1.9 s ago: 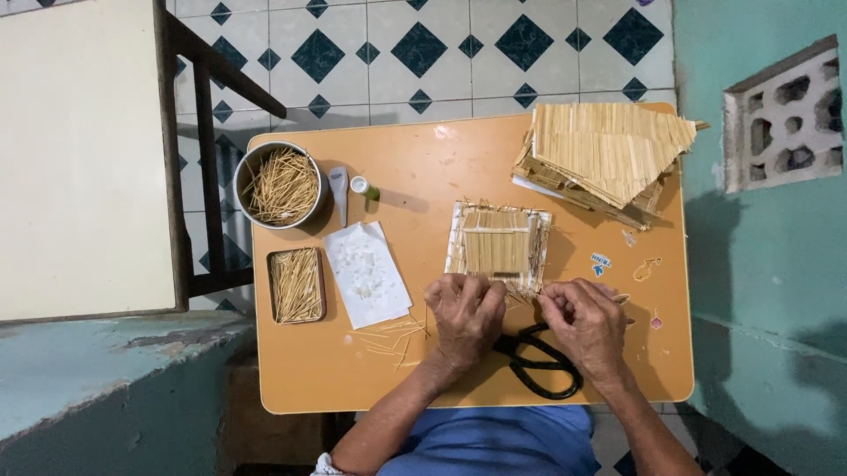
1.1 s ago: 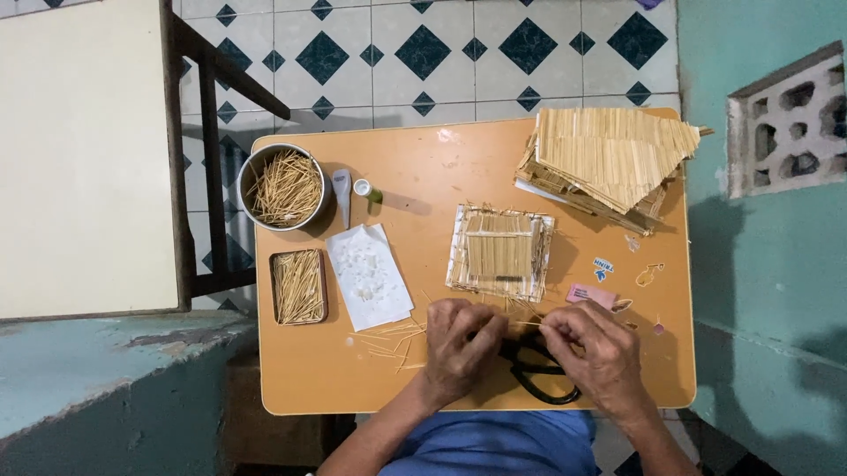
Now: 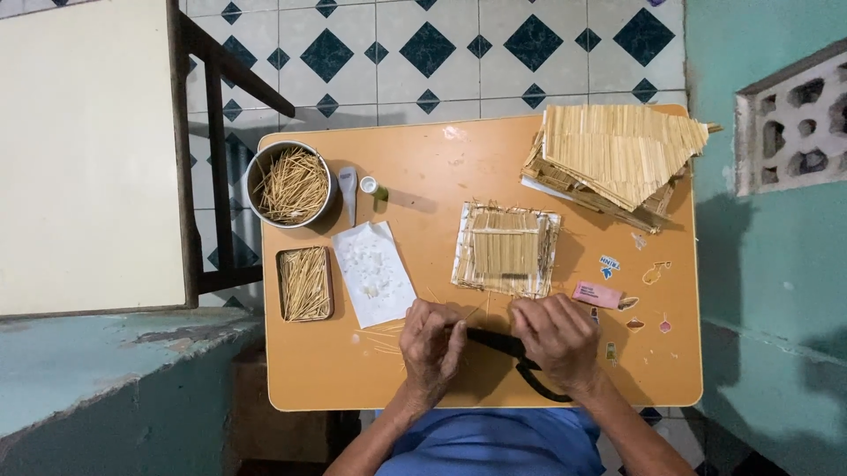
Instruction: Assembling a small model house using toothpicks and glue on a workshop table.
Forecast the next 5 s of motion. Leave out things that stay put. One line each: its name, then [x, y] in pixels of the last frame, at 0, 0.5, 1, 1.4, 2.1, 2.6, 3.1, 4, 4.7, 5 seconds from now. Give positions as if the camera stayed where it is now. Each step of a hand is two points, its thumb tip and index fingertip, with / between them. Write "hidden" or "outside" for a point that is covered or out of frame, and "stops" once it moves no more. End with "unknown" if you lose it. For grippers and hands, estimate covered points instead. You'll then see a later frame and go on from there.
thin toothpick: [511, 305] [528, 297] [508, 337] [523, 310] [514, 304] [540, 302] [515, 328] [543, 292] [535, 302] [534, 301]
thin toothpick: [471, 313] [477, 310] [476, 312] [475, 311] [475, 312] [492, 312] [493, 308] hidden hidden hidden
left hand: [460, 318]/[457, 323] [472, 312]/[465, 316] [462, 314]/[461, 320] [465, 313]/[459, 317] [463, 313]/[460, 320] [473, 314]/[470, 318] [476, 312]/[474, 313] [483, 315]/[485, 316] stops
right hand: [517, 304]/[519, 306] [536, 294]/[540, 300] [515, 329]/[519, 341] [534, 311]/[539, 300] [532, 303]/[530, 321] [554, 305]/[558, 291] [532, 328]/[526, 327] [545, 290]/[557, 279] [538, 310]/[549, 304] [537, 301]/[547, 310]

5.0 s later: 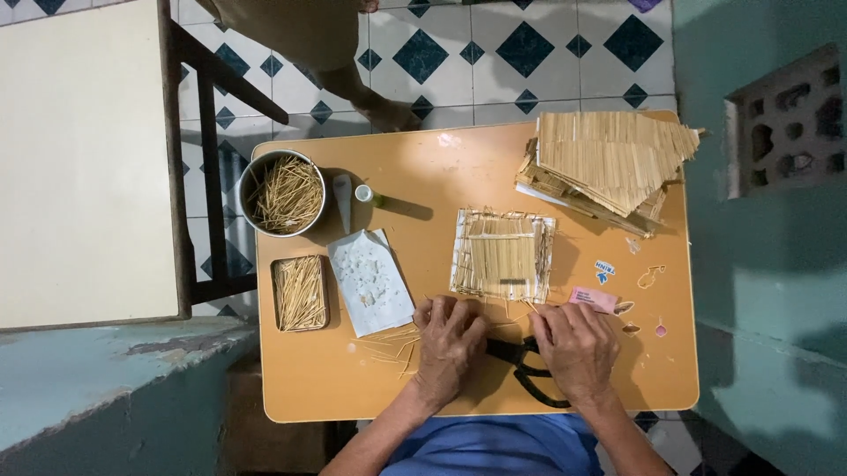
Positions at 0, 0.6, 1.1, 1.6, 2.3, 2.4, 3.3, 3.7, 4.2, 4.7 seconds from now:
thin toothpick: [531, 307] [537, 320] [515, 333] [511, 335] [513, 301] [512, 300] [491, 294] [491, 291] hidden hidden
left hand: [478, 317]/[480, 327] [485, 321]/[489, 321] [490, 333]/[494, 332] [498, 333]/[499, 328] [466, 315]/[472, 312] [465, 312]/[467, 311] [453, 284]/[453, 289] [460, 286]/[456, 287] [505, 337]/[507, 331] [505, 321]/[502, 334]
right hand: [533, 307]/[543, 316] [547, 323]/[556, 328] [533, 330]/[538, 331] [526, 339]/[525, 331] [527, 296]/[525, 297] [529, 294]/[524, 297] [518, 291]/[521, 293] [517, 288]/[523, 290] stops

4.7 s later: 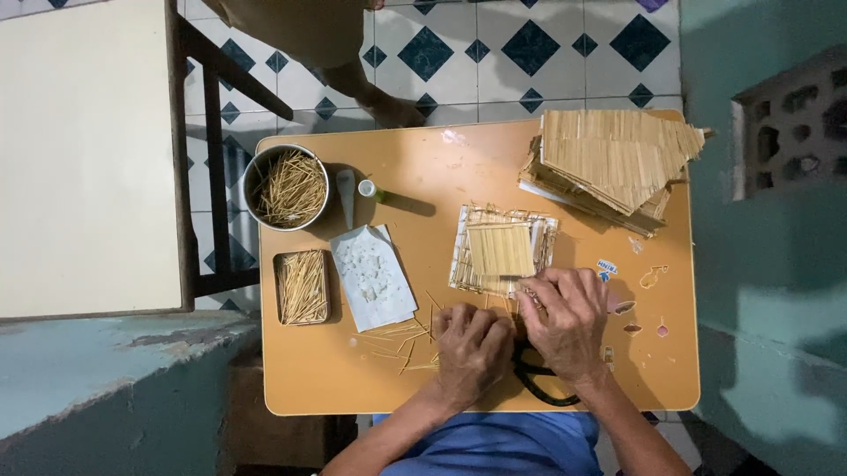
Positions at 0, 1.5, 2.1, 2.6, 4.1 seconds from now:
left hand: [506, 319]/[502, 331] [310, 290]/[294, 283] [292, 287]/[293, 288] [293, 287]/[294, 288] [290, 188]/[282, 167]
right hand: [524, 284]/[526, 281] [520, 290]/[526, 283] [527, 286]/[528, 282] [525, 293]/[530, 292] [511, 334]/[514, 327]

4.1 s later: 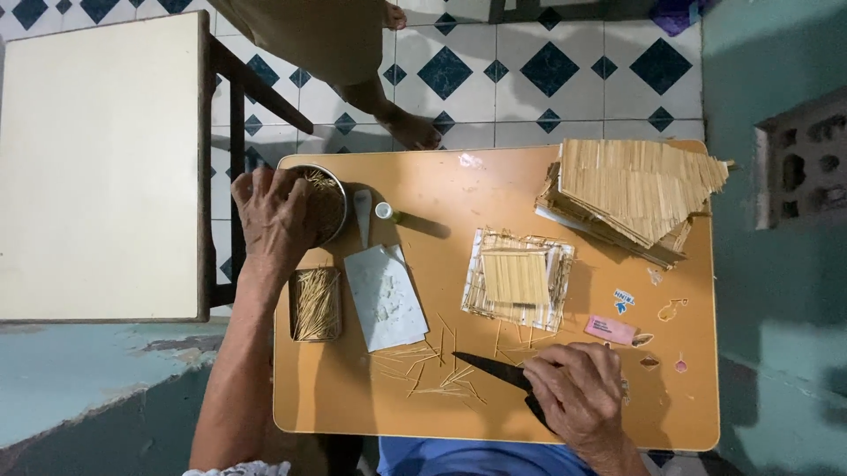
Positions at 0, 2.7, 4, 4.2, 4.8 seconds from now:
long pale toothpick: hidden hidden [285, 194] [270, 192] [425, 303]
left hand: [311, 206]/[304, 187] [309, 198]/[302, 200] [276, 206]/[281, 203] [269, 205]/[268, 204] [394, 288]/[390, 277]

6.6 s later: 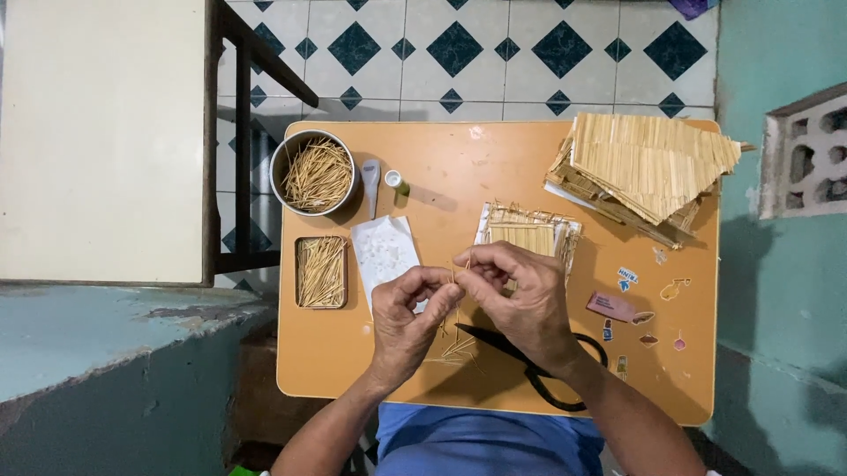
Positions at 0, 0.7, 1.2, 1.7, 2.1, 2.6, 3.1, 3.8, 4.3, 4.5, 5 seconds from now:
long pale toothpick: [467, 266] [338, 225] [316, 176] [375, 197] [441, 183] [463, 179] [421, 214] [435, 234] [424, 258] [448, 249] [535, 287]
pale toothpick: hidden hidden hidden hidden hidden hidden [403, 230] [430, 243] [422, 269] [449, 259] [520, 286]
left hand: [460, 288]/[456, 281] [287, 243]/[282, 244] [303, 204]/[302, 202] [309, 177]/[305, 169] [321, 180]/[318, 182] [298, 200]/[300, 190] [400, 237]/[401, 233] [451, 249]/[441, 249] [438, 271]/[433, 276] [453, 261]/[451, 264] [512, 282]/[511, 287]
right hand: [453, 271]/[459, 262] [349, 234]/[339, 222] [312, 179]/[312, 182] [377, 190]/[372, 187] [438, 184]/[434, 183] [453, 184]/[451, 185] [409, 226]/[412, 214] [433, 231]/[439, 234] [424, 254]/[429, 263] [453, 245]/[450, 248] [539, 281]/[544, 289]

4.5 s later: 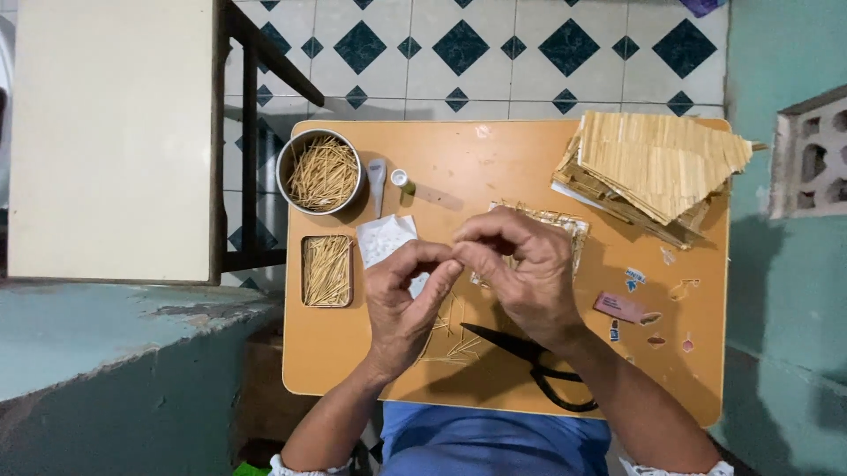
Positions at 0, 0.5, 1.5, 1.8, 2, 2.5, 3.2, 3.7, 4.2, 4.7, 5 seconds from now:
small toothpick model house: [545, 231] [545, 231] [545, 231] [545, 231] [545, 231] [545, 231] [545, 231] [543, 254] [542, 256] stops
long pale toothpick: [454, 247] [543, 286] [566, 343] [595, 323] [592, 303] [583, 282] [578, 281] [584, 277] [614, 249] stops
pale toothpick: [455, 258] [526, 285] [554, 346] [552, 329] [551, 331] [559, 349] [564, 346] [572, 342] [573, 342] [569, 344] [563, 357]
left hand: [459, 260]/[457, 262] [518, 281]/[517, 286] [558, 346]/[551, 354] [536, 331]/[534, 344] [534, 340]/[529, 347] [543, 351]/[545, 351] [546, 349]/[547, 349] [551, 343]/[558, 348] [556, 343]/[559, 350] [554, 346]/[555, 348] [545, 354]/[551, 345]
right hand: [459, 244]/[456, 246] [546, 280]/[551, 289] [576, 341]/[571, 346] [614, 317]/[606, 317] [605, 297]/[597, 297] [578, 286]/[600, 286] [576, 283]/[598, 285] [576, 284]/[600, 277] [576, 288]/[599, 266] [589, 288]/[598, 277] [591, 335]/[587, 320]

